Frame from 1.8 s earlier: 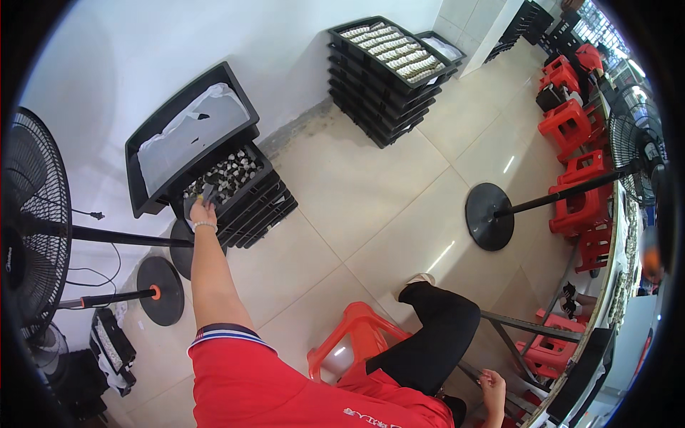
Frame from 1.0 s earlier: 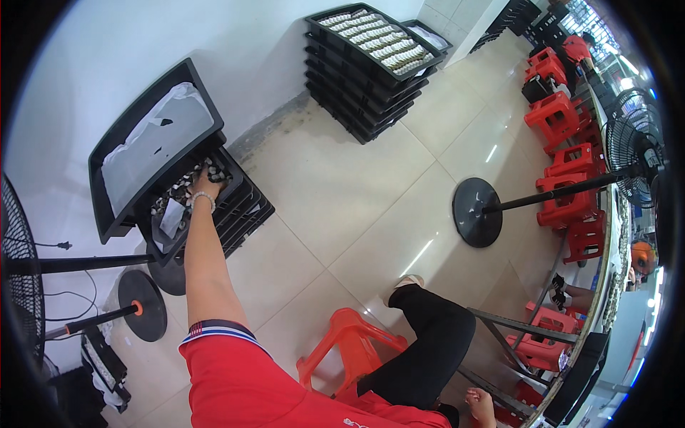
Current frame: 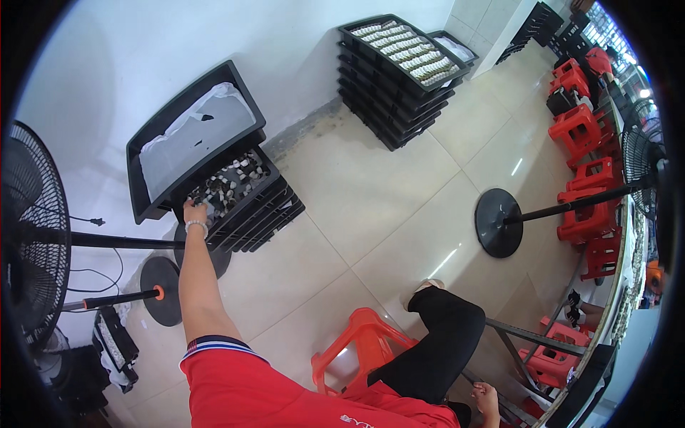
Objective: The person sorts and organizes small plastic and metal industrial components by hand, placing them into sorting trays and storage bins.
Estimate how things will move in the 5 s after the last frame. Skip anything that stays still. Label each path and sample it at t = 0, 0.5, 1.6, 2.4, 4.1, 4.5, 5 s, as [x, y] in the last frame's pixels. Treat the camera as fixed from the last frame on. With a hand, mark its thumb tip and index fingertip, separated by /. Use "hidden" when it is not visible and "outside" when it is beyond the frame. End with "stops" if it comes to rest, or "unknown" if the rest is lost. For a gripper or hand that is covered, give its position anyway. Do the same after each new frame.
left hand: [203, 204]/[196, 202] [457, 339]/[459, 322] outside/[544, 426] outside outside unknown
right hand: [475, 391]/[475, 388] [466, 406]/[470, 400] outside unknown

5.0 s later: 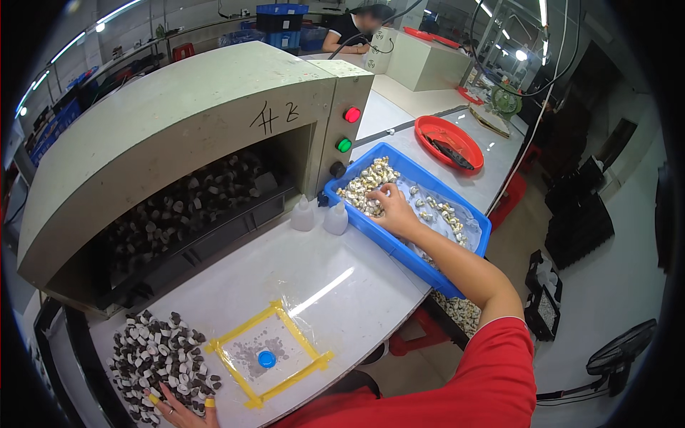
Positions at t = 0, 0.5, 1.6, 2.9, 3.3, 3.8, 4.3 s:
handful of white and gold figurine parts: [376, 200] [369, 205] [296, 270] [304, 270] stops
handful of white and gold figurine parts: hidden hidden hidden hidden [380, 209] [379, 210] [396, 201]
right hand: [366, 221]/[367, 197] [364, 218]/[364, 201] [309, 281]/[296, 257] [398, 251]/[399, 206] [376, 227]/[369, 197] [378, 223]/[372, 203] [383, 217]/[380, 201]

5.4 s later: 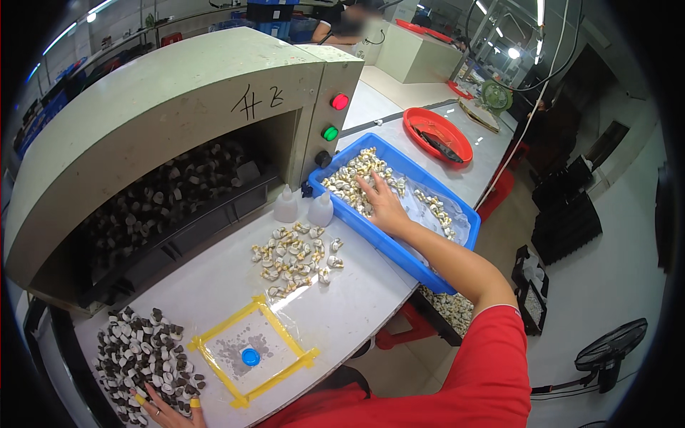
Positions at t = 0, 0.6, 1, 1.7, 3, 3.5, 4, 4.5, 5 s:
handful of white and gold figurine parts: hidden [359, 195] [385, 188] [282, 271] hidden hidden hidden hidden hidden
brown and white figurine base: hidden hidden hidden hidden [228, 396] [241, 397] [249, 398] stops
white and gold figurine top: hidden hidden hidden hidden [281, 348] [279, 345] [257, 366] [257, 367] [271, 367]
right hand: [356, 218]/[359, 178] [354, 204]/[352, 187] [381, 194]/[382, 181] [282, 279]/[275, 252] [294, 353]/[277, 347] [290, 350]/[279, 341] [273, 370]/[257, 363] [273, 370]/[258, 364] [278, 372]/[267, 362]

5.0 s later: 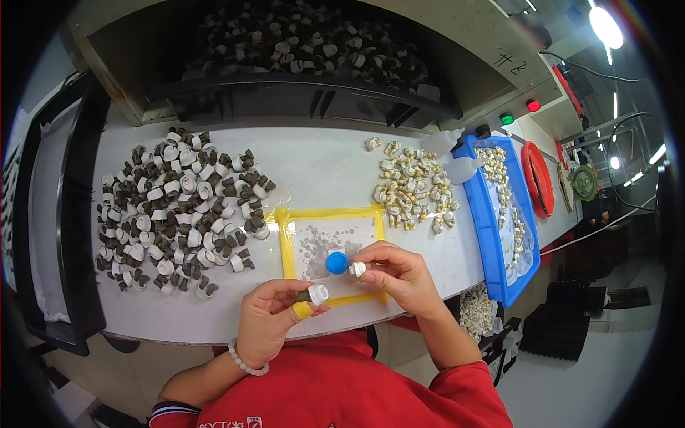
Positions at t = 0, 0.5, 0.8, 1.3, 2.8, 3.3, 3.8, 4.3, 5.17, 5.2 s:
brown and white figurine base: [315, 294] [313, 296] [313, 296] [315, 297] [308, 326] [229, 336] [231, 322] [226, 314] stops
white and gold figurine top: [358, 269] [354, 269] [342, 261] [340, 262] [330, 321] [243, 331] [235, 313] [229, 296] stops
left hand: [309, 307]/[308, 286] [308, 307]/[308, 287] [309, 308]/[307, 286] [310, 309]/[307, 288] [272, 343]/[238, 304] [192, 279]/[124, 218] [221, 274]/[223, 222] [241, 250]/[257, 225] [194, 315]/[168, 276] [193, 314]/[167, 275]
right hand: [364, 277]/[356, 261] [361, 279]/[354, 262] [355, 272]/[348, 259] [354, 273]/[347, 259] [337, 329]/[326, 314] [258, 335]/[245, 328] [254, 323]/[243, 313] [460, 211]/[468, 197] [457, 170]/[469, 157] [455, 166]/[466, 154]

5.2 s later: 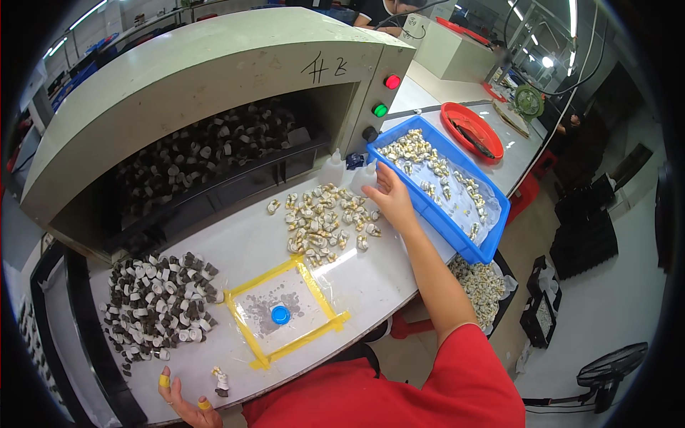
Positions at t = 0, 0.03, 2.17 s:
translucent plastic glue bottle: [364, 180] [364, 180] [313, 318]
left hand: [202, 397]/[176, 376] [201, 396]/[174, 375] [222, 402]/[192, 386]
right hand: [369, 188]/[377, 168] [365, 185]/[373, 167] [328, 330]/[332, 310]

